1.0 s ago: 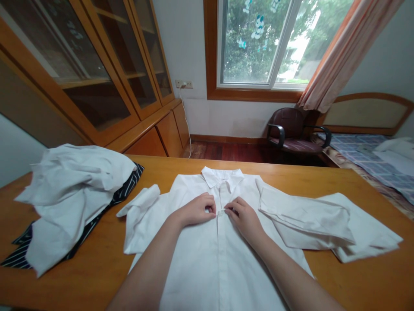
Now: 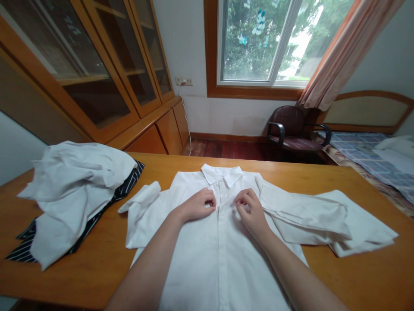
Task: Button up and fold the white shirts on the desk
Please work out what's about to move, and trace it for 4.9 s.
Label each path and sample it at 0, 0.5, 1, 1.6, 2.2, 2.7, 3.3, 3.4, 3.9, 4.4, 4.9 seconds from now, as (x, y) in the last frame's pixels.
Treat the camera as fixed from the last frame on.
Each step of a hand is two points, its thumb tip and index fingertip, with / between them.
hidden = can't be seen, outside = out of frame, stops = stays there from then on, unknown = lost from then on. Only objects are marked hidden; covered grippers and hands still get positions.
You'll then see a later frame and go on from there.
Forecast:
white button-up collared shirt: (221, 252) (221, 252) (218, 250) (217, 244) (216, 244) (216, 244) (214, 245) (214, 240) (213, 227) stops
left hand: (211, 208)/(214, 210) (217, 199)/(221, 190) (217, 191)/(220, 185) (221, 208)/(228, 200) (215, 206)/(218, 198) (200, 212)/(202, 198) (191, 217)/(191, 201) (191, 213)/(191, 198) unknown
right hand: (239, 204)/(235, 205) (227, 208)/(226, 198) (223, 199)/(224, 186) (230, 187)/(229, 177) (221, 198)/(217, 190) (231, 205)/(231, 190) (248, 224)/(245, 206) (247, 219)/(244, 203) (244, 202)/(240, 193) (217, 205)/(215, 205) (220, 204)/(217, 206)

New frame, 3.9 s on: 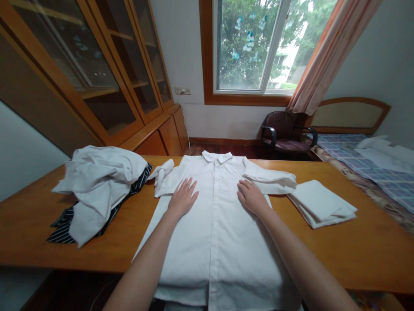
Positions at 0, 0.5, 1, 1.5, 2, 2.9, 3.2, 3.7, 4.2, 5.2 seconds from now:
right hand: (239, 192)/(237, 186) (217, 196)/(216, 196) (220, 195)/(217, 196) (220, 196)/(218, 197) stops

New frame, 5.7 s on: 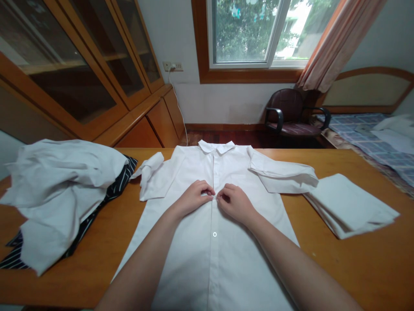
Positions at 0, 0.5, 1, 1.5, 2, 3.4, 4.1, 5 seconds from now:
left hand: (212, 197)/(215, 196) (212, 198)/(214, 198) (212, 196)/(213, 198) (213, 195)/(213, 198) (213, 195)/(214, 197) (211, 185)/(211, 190) (213, 198)/(216, 197) (213, 195)/(212, 196)
right hand: (221, 199)/(219, 202) (221, 197)/(218, 199) (218, 198)/(219, 200) (218, 197)/(220, 201) (221, 196)/(222, 201) (224, 193)/(219, 193) (229, 192)/(221, 193) (223, 195)/(220, 189)

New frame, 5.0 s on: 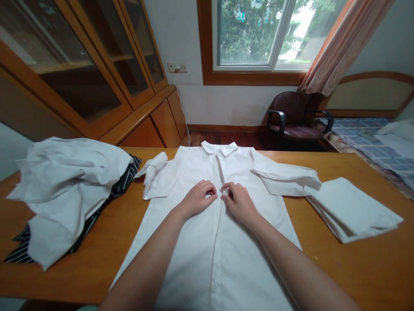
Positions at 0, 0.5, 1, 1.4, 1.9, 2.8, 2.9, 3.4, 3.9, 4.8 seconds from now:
white button-up collared shirt: (217, 220) (217, 220) (217, 219) (216, 217) (217, 219) (216, 214) (216, 213) (216, 208) (216, 209) (217, 212)
left hand: (216, 196)/(215, 197) (214, 191)/(214, 193) (208, 185)/(213, 182) (201, 187)/(200, 175) (187, 200)/(179, 187) (205, 199)/(202, 185) (205, 197)/(202, 183) (205, 190)/(203, 179) (211, 207)/(214, 195) (215, 218)/(218, 219)
right hand: (225, 195)/(222, 190) (228, 192)/(226, 185) (235, 184)/(234, 180) (234, 187)/(233, 183) (245, 219)/(243, 203) unknown

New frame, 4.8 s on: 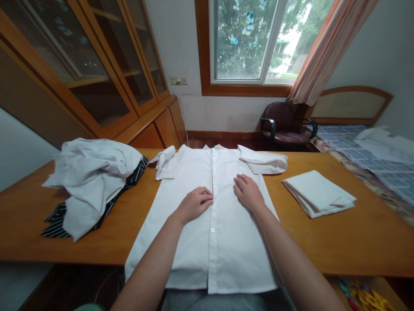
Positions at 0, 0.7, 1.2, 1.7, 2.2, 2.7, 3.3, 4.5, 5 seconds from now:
left hand: (212, 201)/(214, 203) (212, 201)/(214, 202) (210, 197)/(212, 200) (215, 190)/(217, 188) (223, 185)/(224, 186) (197, 170)/(199, 170) (223, 185)/(225, 186) (220, 179)/(220, 183) (221, 182)/(222, 185)
right hand: (236, 186)/(234, 180) (247, 168)/(245, 164) (239, 184)/(233, 178) (234, 194)/(228, 189) (234, 193)/(228, 190) (235, 193)/(230, 191) (234, 193)/(229, 190) (228, 185)/(225, 188) (228, 185)/(226, 187)

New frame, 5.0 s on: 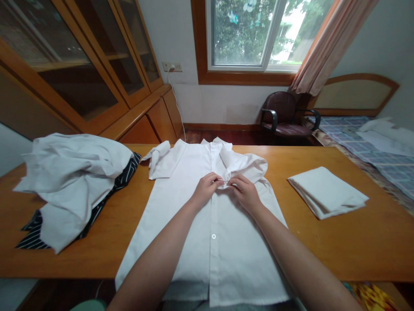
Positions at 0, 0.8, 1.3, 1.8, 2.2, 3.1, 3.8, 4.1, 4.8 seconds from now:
left hand: (222, 182)/(223, 184) (224, 186)/(224, 188) (220, 183)/(222, 185) (224, 185)/(225, 186) (221, 182)/(221, 183) (200, 165)/(203, 165) (166, 157)/(170, 151) (205, 192)/(209, 195) (200, 166)/(203, 164)
right hand: (230, 185)/(227, 187) (231, 184)/(229, 187) (227, 187)/(227, 189) (230, 186)/(230, 186) (227, 190)/(227, 192) (232, 181)/(234, 191) stops

